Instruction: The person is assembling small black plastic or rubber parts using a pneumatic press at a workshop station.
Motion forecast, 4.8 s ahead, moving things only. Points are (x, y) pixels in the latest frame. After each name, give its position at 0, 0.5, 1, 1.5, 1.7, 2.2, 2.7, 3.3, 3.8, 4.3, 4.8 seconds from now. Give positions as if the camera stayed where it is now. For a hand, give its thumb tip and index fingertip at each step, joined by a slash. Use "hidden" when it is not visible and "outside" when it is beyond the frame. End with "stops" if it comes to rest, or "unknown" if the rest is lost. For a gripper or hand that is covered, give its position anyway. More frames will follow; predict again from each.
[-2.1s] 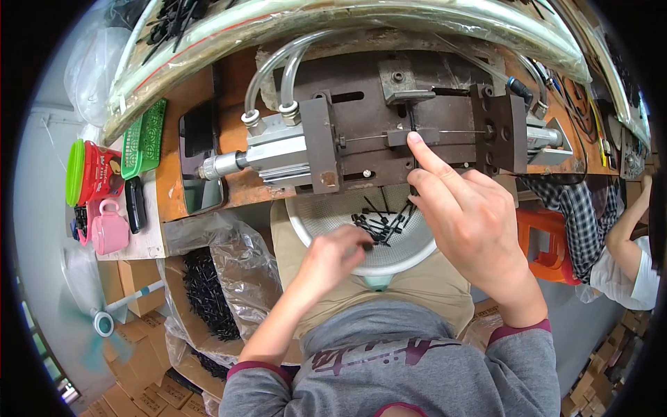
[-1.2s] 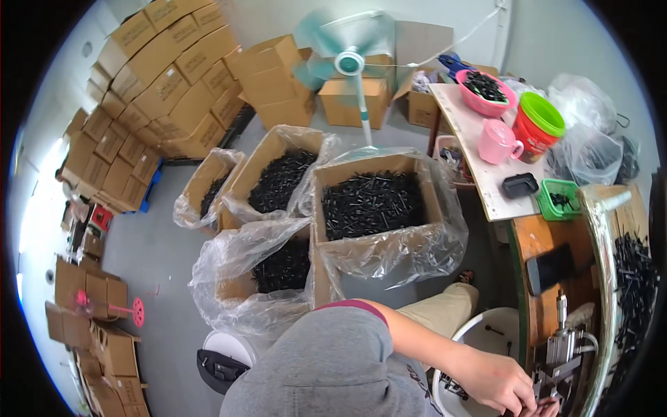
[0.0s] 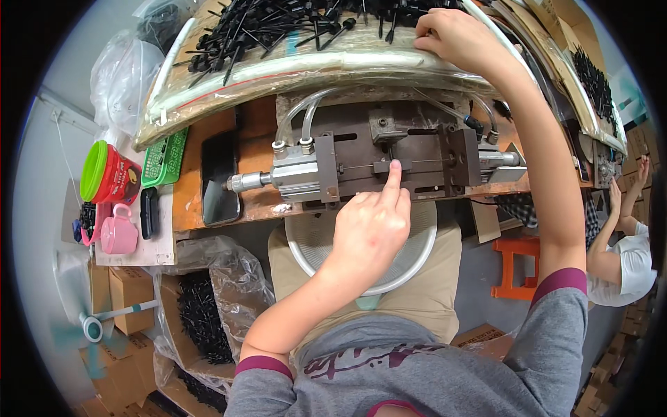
black plastic stem with cap: hidden hidden hidden (355, 21) (382, 48) (392, 160) (393, 161) (393, 161) hidden hidden hidden
black plastic stem with cap: hidden hidden hidden hidden hidden hidden hidden (444, 33) (476, 47) (403, 195) hidden
left hand: (396, 214)/(397, 196) (401, 215)/(398, 195) (332, 17)/(330, 18) (332, 16)/(339, 16) (398, 135)/(409, 99) (399, 222)/(398, 204) (412, 203)/(407, 161) (397, 221)/(399, 205) (419, 202)/(416, 180) (399, 32)/(408, 21) (385, 149)/(387, 119)
right hand: (424, 48)/(421, 28) (419, 57)/(429, 49) (403, 224)/(403, 210) (432, 139)/(434, 111) (494, 49)/(490, 21) (424, 33)/(426, 22) (430, 19)/(431, 13) (445, 40)/(449, 31) (467, 54)/(459, 29) (407, 218)/(412, 208) (406, 183)/(414, 155)

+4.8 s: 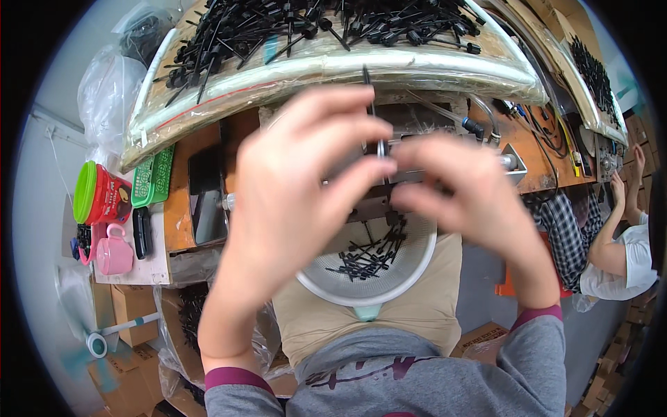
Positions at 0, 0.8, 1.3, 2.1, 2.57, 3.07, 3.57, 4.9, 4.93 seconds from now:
black plastic stem with cap: (373, 113) (384, 164) hidden hidden hidden hidden hidden hidden hidden
bunch of black plastic stems: hidden outside (450, 80) (502, 158) (466, 204) (425, 233) (463, 210) hidden hidden
black plastic stem with cap: hidden hidden hidden (388, 196) (386, 171) (389, 198) hidden hidden hidden
left hand: (376, 162)/(377, 128) (395, 232)/(394, 213) (376, 133)/(372, 75) (391, 245)/(393, 221) (397, 232)/(393, 209) (411, 253)/(418, 231) (395, 232)/(393, 209) (388, 221)/(401, 192) (390, 230)/(397, 194)
right hand: (402, 196)/(410, 165) outside (448, 79)/(421, 67) (472, 137)/(475, 128) (455, 195)/(457, 171) (422, 235)/(417, 201) (449, 189)/(455, 174) (408, 244)/(404, 212) (415, 240)/(410, 210)

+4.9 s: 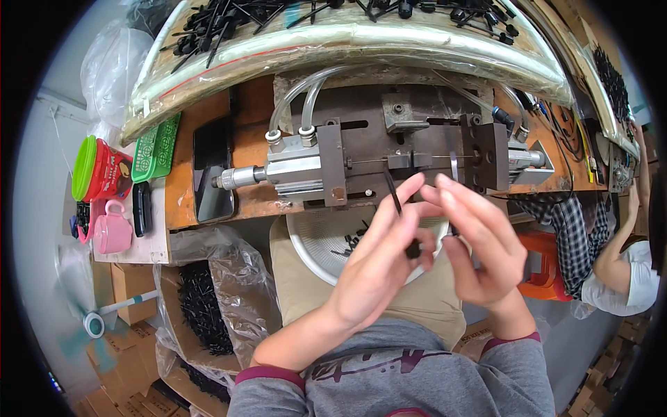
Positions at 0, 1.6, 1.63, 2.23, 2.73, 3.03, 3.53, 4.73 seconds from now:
bunch of black plastic stems: hidden outside outside (453, 73) (494, 139) (482, 164) (505, 154) (506, 171)
left hand: (411, 218)/(418, 180) (409, 220)/(410, 201) (409, 220)/(411, 201) (401, 169)/(417, 121) (408, 220)/(412, 199) (432, 234)/(432, 188) (411, 227)/(413, 204) (406, 223)/(409, 199)
right hand: (436, 231)/(436, 199) outside outside (439, 55)/(425, 59) (501, 108)/(486, 114) (487, 134)/(476, 140) (507, 130)/(498, 132) (485, 177)/(487, 163)

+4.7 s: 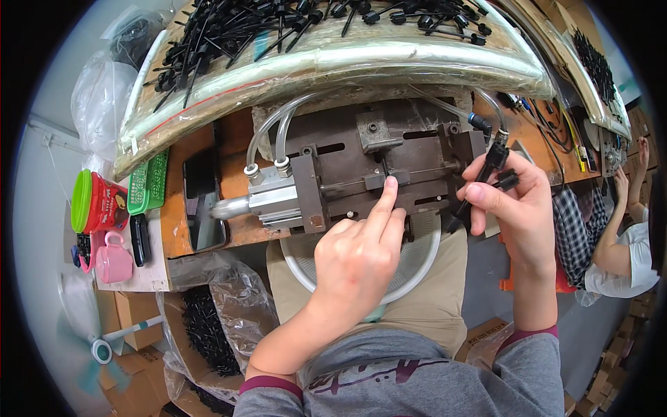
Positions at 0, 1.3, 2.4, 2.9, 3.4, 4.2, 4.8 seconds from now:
bunch of black plastic stems: (484, 179) (451, 215) hidden hidden hidden hidden hidden
bunch of black plastic stems: hidden hidden (306, 9) (287, 18) (387, 245) (389, 266) (343, 224)
black plastic stem with cap: hidden hidden hidden hidden (423, 239) (392, 187) hidden
left hand: (392, 239)/(392, 215) (411, 259)/(414, 234) (302, 28)/(282, 15) (270, 41)/(268, 21) (336, 213)/(366, 188) (350, 247)/(373, 210) (359, 250)/(358, 201)
right hand: (463, 188)/(464, 173) (441, 219)/(443, 189) (408, 244)/(405, 231) (402, 232)/(402, 209) (437, 266)/(435, 234) (403, 292)/(392, 250) (410, 240)/(408, 227)

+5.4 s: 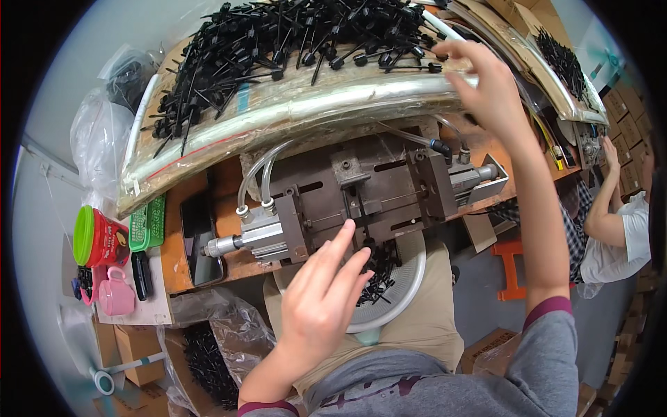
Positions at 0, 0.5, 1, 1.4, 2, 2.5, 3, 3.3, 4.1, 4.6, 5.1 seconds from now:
black plastic stem with cap: (363, 217) (357, 198) hidden hidden hidden hidden hidden hidden hidden hidden hidden
black plastic stem with cap: hidden (373, 59) (406, 69) (378, 174) (432, 206) (371, 214) (359, 201) (359, 199) hidden hidden hidden
black plastic stem with cap: hidden hidden hidden (366, 173) (358, 201) (355, 211) hidden hidden hidden hidden hidden
bunch of black plastic stems: hidden hidden hidden hidden hidden hidden (325, 60) (324, 41) (432, 242) (439, 225) (416, 243)
black plastic stem with cap: hidden hidden hidden hidden hidden hidden hidden hidden (354, 226) (359, 204) (363, 223)
left hand: (360, 276)/(357, 251) (371, 259)/(366, 243) (394, 241)/(382, 201) (386, 217)/(382, 190) (374, 260)/(369, 240) (368, 268)/(368, 243) (370, 260)/(369, 244) (372, 261)/(369, 243) (375, 276)/(368, 249) (377, 259)/(372, 241) (396, 280)/(398, 253)
right hand: (443, 80)/(433, 56) (382, 63)/(374, 48) (418, 70)/(416, 61) (402, 196)/(388, 183) (428, 229)/(414, 218) (360, 189)/(361, 180) (353, 63)/(345, 57) (335, 50)/(333, 37) (403, 234)/(397, 207) (415, 230)/(427, 235) (390, 238)/(400, 248)

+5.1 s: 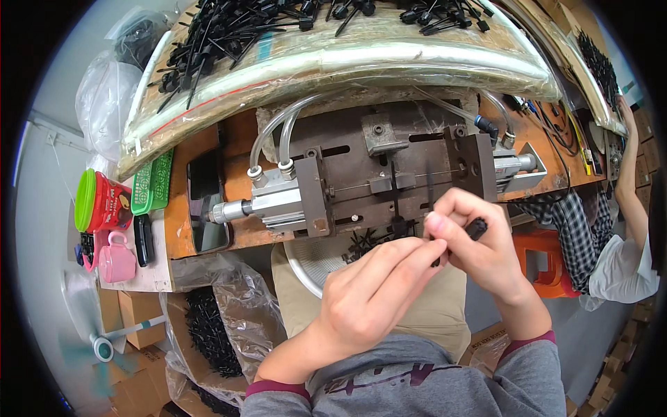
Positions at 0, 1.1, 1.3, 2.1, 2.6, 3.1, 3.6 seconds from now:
black plastic stem with cap: hidden hidden (354, 15) (393, 182) (390, 174) hidden hidden
bunch of black plastic stems: hidden hidden hidden (394, 13) (443, 82) (475, 198) (468, 213)
left hand: (424, 267)/(434, 238) (338, 5)/(335, 5) (326, 14)/(326, 8) (398, 249)/(397, 230) (400, 233)/(397, 204) (398, 253)/(405, 230) (406, 250)/(415, 223)
right hand: (426, 220)/(434, 232) (403, 240)/(404, 229) (408, 240)/(408, 219) (389, 20)/(396, 10) (431, 59)/(427, 71) (459, 183)/(463, 183) (445, 203)/(452, 197)

